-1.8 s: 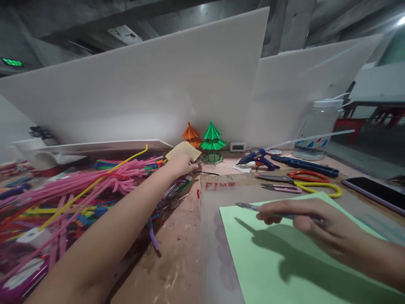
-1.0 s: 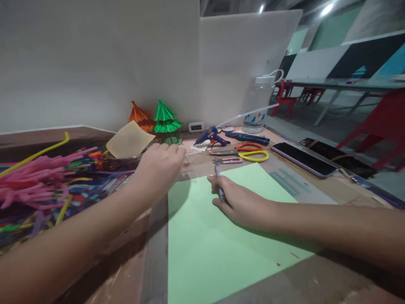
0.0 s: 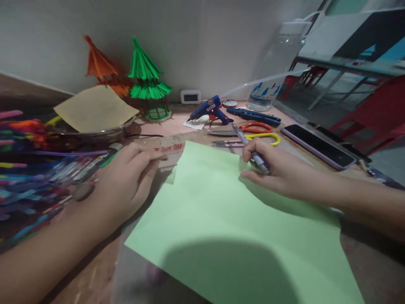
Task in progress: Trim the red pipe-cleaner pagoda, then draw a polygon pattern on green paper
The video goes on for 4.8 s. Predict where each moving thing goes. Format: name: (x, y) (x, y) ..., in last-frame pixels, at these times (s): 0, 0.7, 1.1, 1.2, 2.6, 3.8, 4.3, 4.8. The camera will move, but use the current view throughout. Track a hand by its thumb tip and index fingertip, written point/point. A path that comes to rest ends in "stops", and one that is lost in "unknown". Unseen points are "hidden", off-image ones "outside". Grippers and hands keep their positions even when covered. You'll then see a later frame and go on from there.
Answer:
light green paper sheet: (231, 220) (246, 248) (244, 257) (244, 257) (244, 257) (211, 248) (200, 235) (168, 265)
purple pen: (251, 150) (286, 163) (284, 138) (248, 141) (213, 167) (201, 139) (198, 136) (173, 141)
clear triangle ruler: (168, 173) (200, 198) (188, 190) (190, 187) (188, 201) (175, 188) stops
printed cardboard mat: (237, 211) (237, 211) (237, 211) (237, 211) (237, 211) (239, 220) (224, 218) (207, 233)
left hand: (153, 160)/(161, 159) (169, 209)/(191, 194) (172, 198)/(186, 197) (173, 200)/(188, 201) (188, 203)/(181, 189) (156, 161)/(154, 155) (147, 145)/(138, 136) unknown
right hand: (243, 172)/(245, 163) (266, 179)/(273, 174) (257, 161)/(264, 171) (234, 163)/(234, 167) (208, 191)/(204, 186) (194, 166)/(192, 156) (198, 164)/(192, 155) (177, 171)/(170, 162)

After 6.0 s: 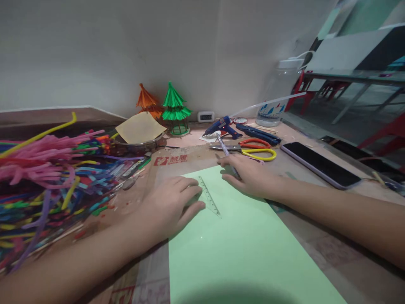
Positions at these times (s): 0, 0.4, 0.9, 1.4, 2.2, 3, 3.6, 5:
purple pen: (228, 156) (229, 146) (236, 168) (247, 170) (240, 173) stops
clear triangle ruler: (204, 194) (194, 196) (197, 194) (198, 194) (203, 191) stops
left hand: (203, 200)/(200, 192) (194, 199)/(190, 192) (196, 195)/(196, 193) (200, 201)/(202, 192) (203, 201)/(203, 190) (200, 199)/(201, 194) (200, 199)/(203, 192) (201, 200)/(205, 192)
right hand: (223, 175)/(220, 168) (225, 173)/(224, 163) (229, 184)/(237, 179) (226, 178)/(229, 180) (224, 172)/(225, 173) stops

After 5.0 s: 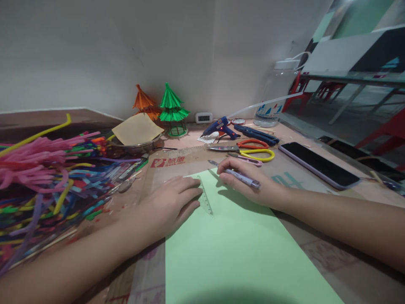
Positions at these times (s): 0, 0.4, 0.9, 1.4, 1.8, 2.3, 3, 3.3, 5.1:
purple pen: (235, 173) (235, 173) (235, 173) (235, 173) (235, 173) (235, 173) (236, 172) (237, 170) (234, 220)
left hand: (199, 202)/(203, 194) (200, 201)/(203, 194) (201, 199)/(203, 193) (201, 200)/(202, 194) (201, 200)/(204, 194) (199, 201)/(203, 194) (198, 201)/(204, 195) (198, 200)/(204, 195) (191, 188)/(194, 184)
right hand: (220, 175)/(220, 176) (220, 175)/(220, 176) (220, 174)/(220, 176) (220, 175)/(220, 176) (220, 175)/(220, 176) (220, 174)/(220, 175) (221, 173)/(219, 174) (222, 169)/(214, 165) (230, 238)/(228, 249)

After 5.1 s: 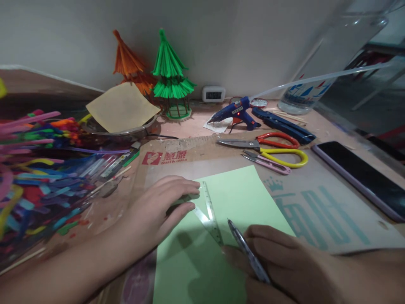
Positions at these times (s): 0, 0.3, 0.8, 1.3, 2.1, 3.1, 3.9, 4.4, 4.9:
purple pen: (250, 255) (250, 252) (284, 286) (243, 161) (245, 163) stops
left hand: (194, 202)/(198, 195) (191, 203)/(202, 201) (194, 208)/(209, 212) (192, 212)/(209, 212) (196, 212)/(208, 206) (202, 212)/(212, 197) (197, 211)/(210, 194) (200, 210)/(210, 197) (203, 212)/(209, 198)
right hand: (247, 291)/(239, 295) (248, 279)/(239, 294) outside/(230, 264) (205, 169)/(216, 170) (208, 170)/(221, 171) stops

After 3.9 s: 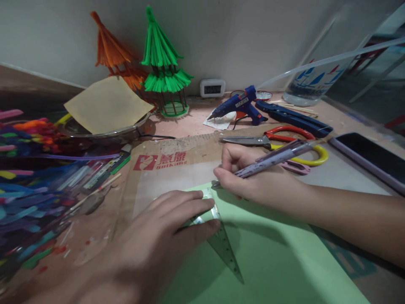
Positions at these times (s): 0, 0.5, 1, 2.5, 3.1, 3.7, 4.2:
purple pen: (263, 162) (260, 162) (262, 166) (267, 179) (272, 189) (282, 204) (286, 217)
left hand: (204, 229)/(219, 205) (207, 226)/(218, 207) (210, 228)/(216, 209) (201, 232)/(218, 226) (207, 237)/(218, 228) (220, 240)/(216, 230) (219, 239)/(215, 228)
right hand: (215, 173)/(229, 177) (215, 172)/(230, 174) (215, 174)/(230, 177) (219, 191)/(238, 194) (225, 210)/(243, 210) (227, 228)/(250, 227) (230, 250)/(256, 242)

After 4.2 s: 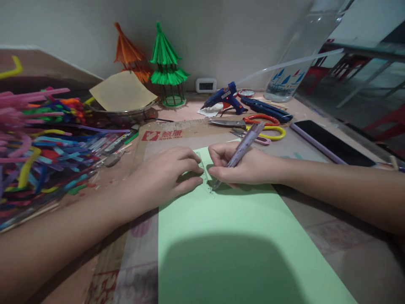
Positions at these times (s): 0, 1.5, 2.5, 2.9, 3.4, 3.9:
purple pen: (239, 154) (242, 153) (246, 154) (246, 155) (245, 154) (250, 140)
right hand: (207, 176)/(222, 170) (205, 173)/(217, 179) (204, 181)/(223, 177) (204, 181)/(223, 178) (204, 181)/(224, 177) (204, 159)/(211, 155)

